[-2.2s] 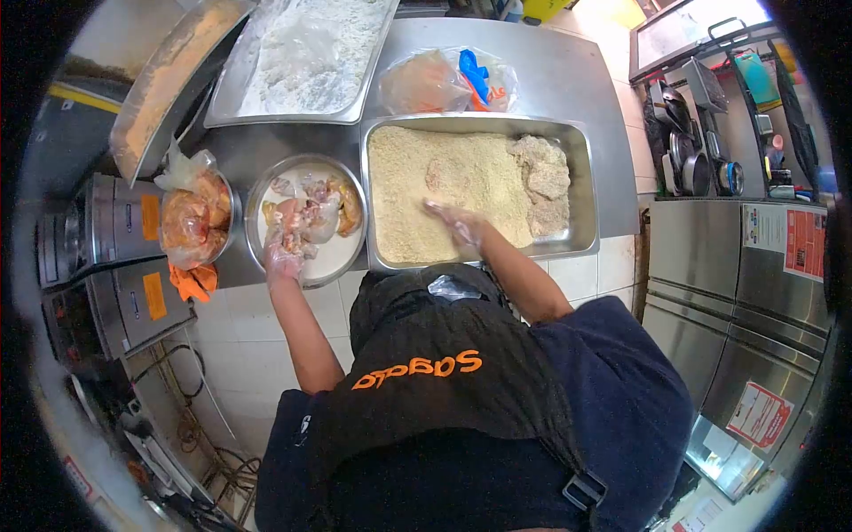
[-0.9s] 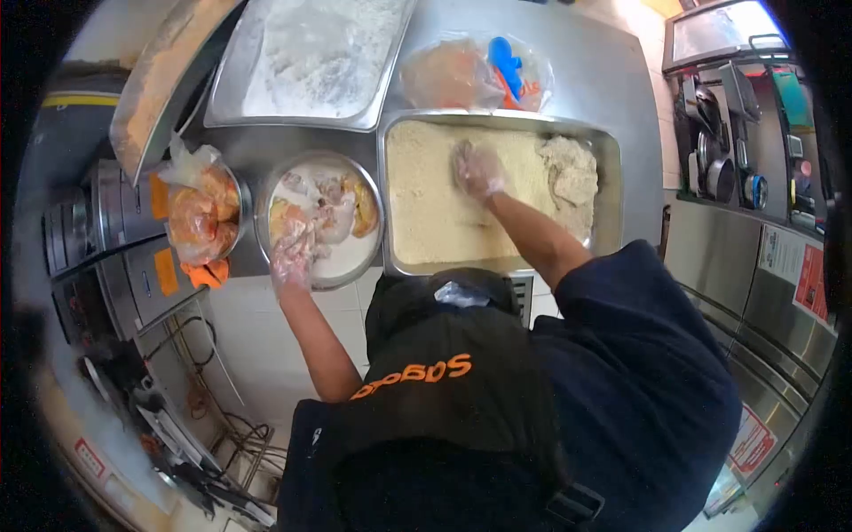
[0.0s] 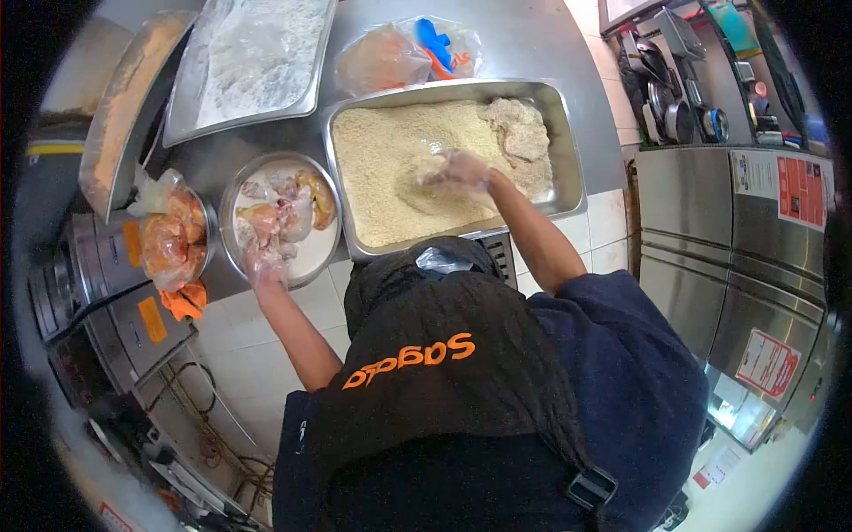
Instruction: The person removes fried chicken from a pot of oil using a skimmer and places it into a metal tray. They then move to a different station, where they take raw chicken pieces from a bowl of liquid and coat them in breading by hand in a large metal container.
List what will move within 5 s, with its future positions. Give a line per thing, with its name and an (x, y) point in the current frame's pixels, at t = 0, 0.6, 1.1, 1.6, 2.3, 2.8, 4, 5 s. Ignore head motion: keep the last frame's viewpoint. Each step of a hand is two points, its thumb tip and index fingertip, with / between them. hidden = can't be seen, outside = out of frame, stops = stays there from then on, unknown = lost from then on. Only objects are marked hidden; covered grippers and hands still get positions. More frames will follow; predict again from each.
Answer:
chicken piece: (434, 173) (432, 150) (546, 152) (525, 140) stops
chicken piece: (268, 226) (263, 211) (251, 221) (252, 213) (400, 175) (400, 175) hidden (417, 155)
left hand: (256, 229)/(260, 221) (267, 214)/(267, 209) (263, 214)/(260, 208) (288, 195)/(288, 180) (323, 206)/(312, 191) (310, 217)/(289, 189) (265, 226)/(269, 214) (239, 224)/(240, 212)
right hand: (442, 200)/(440, 183) (445, 142)/(439, 140) (533, 159)/(538, 156) (380, 198)/(371, 177) (456, 153)/(463, 151) (444, 163)/(436, 171) (380, 149)/(389, 141) (420, 169)/(426, 152)

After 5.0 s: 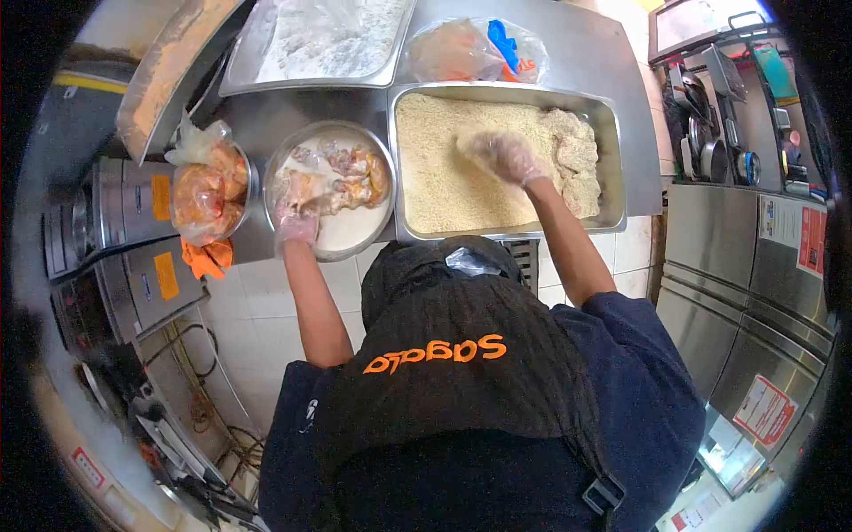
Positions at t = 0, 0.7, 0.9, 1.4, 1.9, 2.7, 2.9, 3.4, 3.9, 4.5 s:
chicken piece: (304, 192) (295, 187) (307, 190) (306, 201) (303, 197) (304, 207) (304, 198) (305, 209) (305, 196) (309, 195)
left hand: (287, 186)/(289, 174) (295, 174)/(305, 172) (297, 187)/(306, 183) (300, 209)/(304, 205) (302, 207)/(305, 203) (297, 218)/(304, 214) (303, 204)/(309, 197) (312, 203)/(306, 193) (307, 203)/(299, 196) (314, 203)/(297, 189)
right hand: (480, 163)/(486, 148) (459, 169)/(448, 159) (477, 129)/(484, 129) (457, 171)/(460, 164) (451, 161)/(455, 155) (455, 160)/(461, 154) (455, 149)/(466, 138) (484, 169)/(484, 146) (502, 194)/(489, 193) (470, 133)/(481, 133)

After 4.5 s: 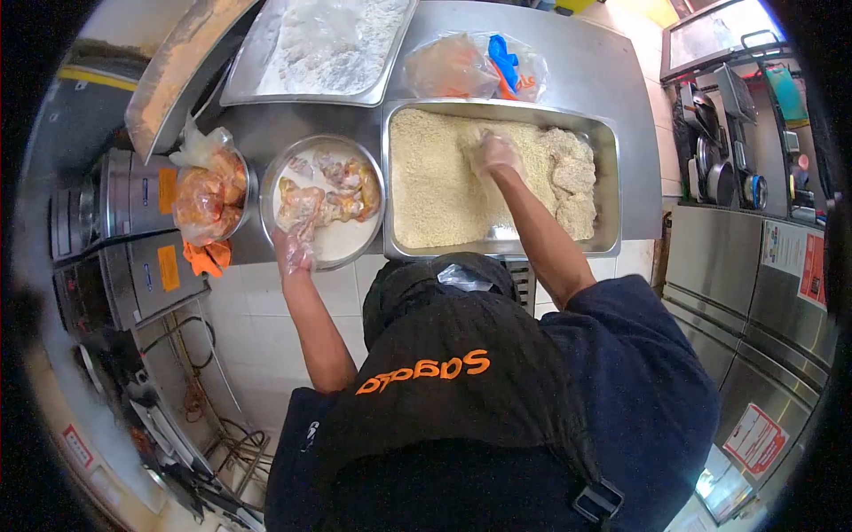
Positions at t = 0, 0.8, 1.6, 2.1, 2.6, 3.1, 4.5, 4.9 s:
chicken piece: hidden hidden (530, 177) (571, 145) stops
chicken piece: (301, 207) (300, 206) (313, 180) (304, 192) (302, 179) (468, 174) (453, 174) (453, 174)
left hand: (304, 216)/(290, 201) (297, 217)/(290, 206) (303, 187)/(299, 181) (293, 195)/(286, 187) (299, 194)/(298, 167) (427, 183)/(443, 173) (296, 186)/(295, 183) (347, 233)/(328, 224)
right hand: (464, 151)/(476, 151) (472, 175)/(489, 169) (542, 183)/(541, 174) (600, 164)/(602, 160) (414, 179)/(422, 147) (507, 161)/(514, 161) (403, 200)/(406, 197) (502, 213)/(515, 213)

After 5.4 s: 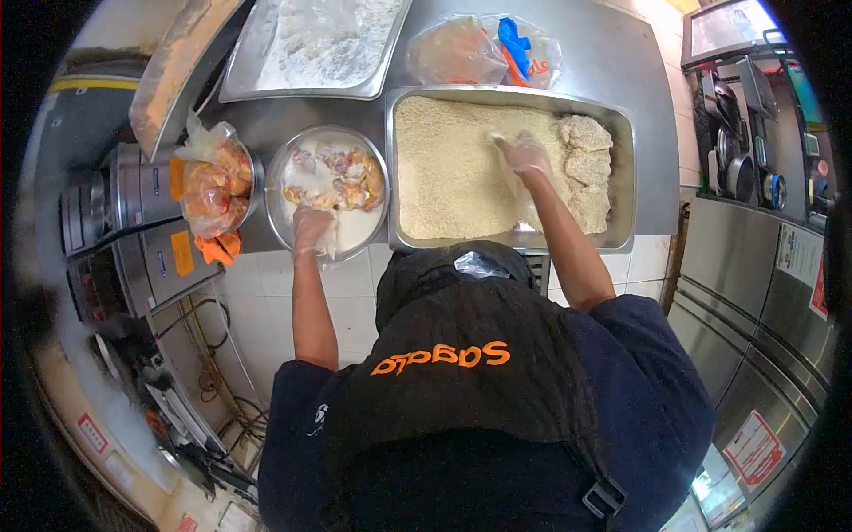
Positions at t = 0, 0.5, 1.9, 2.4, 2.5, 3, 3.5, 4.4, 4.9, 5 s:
chicken piece: hidden hidden (486, 157) (478, 158) hidden hidden hidden (484, 198) (494, 173) (494, 173)
chicken piece: hidden (320, 208) (318, 192) (309, 199) (306, 197) (305, 203) (310, 203) (307, 188) (315, 202) (316, 206)
left hand: (325, 218)/(325, 215) (317, 221)/(319, 210) (306, 205)/(312, 197) (307, 219)/(304, 220) (304, 214)/(303, 211) (298, 214)/(297, 205) (284, 201)/(286, 190) (286, 195)/(295, 183) (304, 194)/(313, 184) (301, 196)/(312, 188)
right hand: (495, 143)/(519, 136) (425, 161)/(441, 143) (471, 177)/(486, 156) (449, 187)/(460, 185) (438, 183)/(444, 172) (469, 134)/(479, 128) (459, 152)/(470, 147) (467, 203)/(480, 192) (503, 216)/(510, 207) (492, 219)/(493, 209)

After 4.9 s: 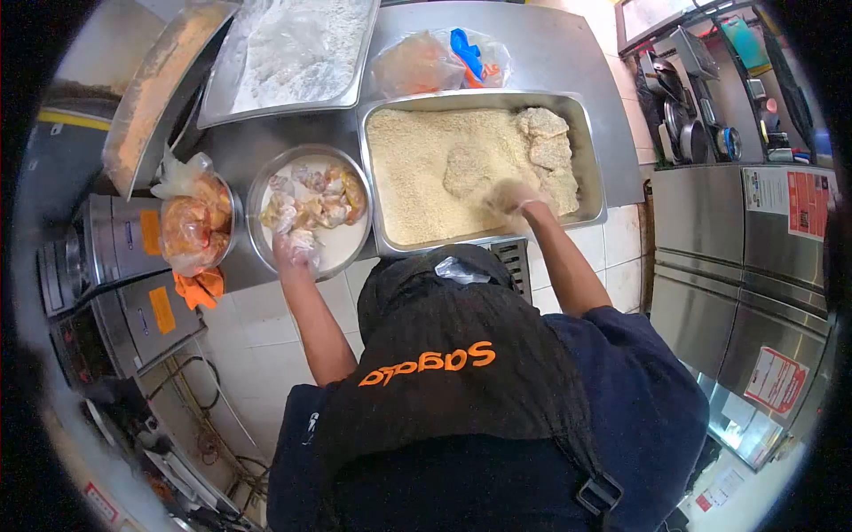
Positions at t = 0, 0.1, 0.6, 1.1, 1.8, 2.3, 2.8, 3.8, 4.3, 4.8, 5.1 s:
chicken piece: (467, 172) (467, 172) hidden hidden (535, 156) (554, 181) stops
chicken piece: (296, 229) (297, 233) (294, 233) (281, 221) (279, 219) (282, 224) (262, 221) (431, 171) (431, 171) hidden hidden
chicken piece: hidden hidden hidden hidden hidden hidden hidden (337, 181) (324, 209) (315, 212) (305, 214)
left hand: (289, 212)/(295, 205) (285, 215)/(294, 208) (293, 216)/(296, 214) (286, 231)/(284, 225) (278, 227)/(276, 221) (295, 215)/(287, 207) (278, 207)/(274, 205) (350, 189)/(348, 179) (333, 218)/(325, 221) (321, 218)/(310, 217) (319, 213)/(319, 206)
right hand: (482, 208)/(486, 200) (473, 213)/(470, 205) (442, 171)/(448, 168) (467, 145)/(473, 140) (540, 155)/(550, 141) (582, 171)/(581, 172) (405, 167)/(406, 148) (462, 134)/(467, 133) (486, 179)/(488, 188) (406, 125)/(420, 125) (413, 170)/(424, 154)

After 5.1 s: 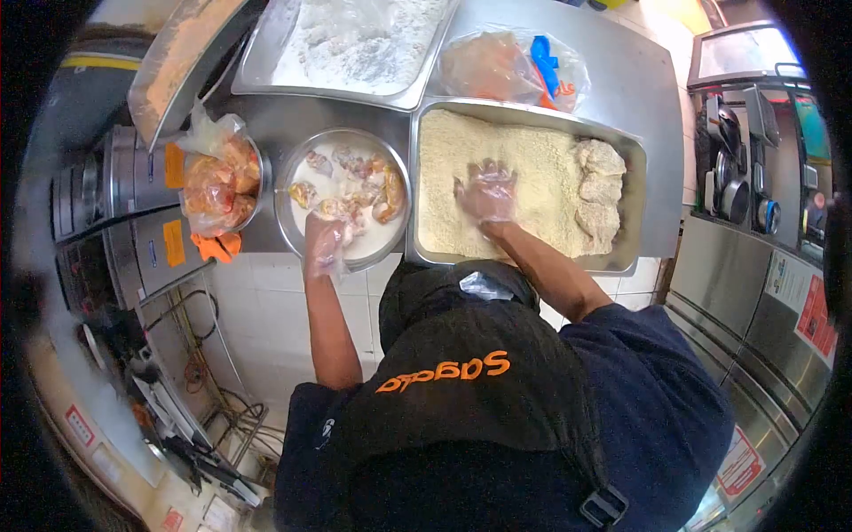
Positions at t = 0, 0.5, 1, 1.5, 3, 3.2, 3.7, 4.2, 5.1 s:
chicken piece: hidden hidden hidden (503, 169) hidden hidden hidden hidden (528, 179)
chicken piece: (339, 210) (339, 209) (338, 202) (350, 206) (334, 192) (339, 192) (341, 202) (330, 218) (326, 217)
left hand: (354, 213)/(355, 203) (322, 210)/(318, 198) (316, 207)/(320, 199) (331, 202)/(346, 193) (339, 198)/(334, 180) (347, 202)/(344, 182) (338, 204)/(339, 190) (324, 228)/(325, 217) (329, 217)/(328, 198)
right hand: (461, 181)/(475, 164) (464, 169)/(472, 165) (473, 169)/(490, 149) (497, 186)/(508, 172) (477, 175)/(491, 161) (476, 180)/(489, 166) (492, 144)/(500, 136) (482, 175)/(500, 148) (517, 195)/(521, 180)

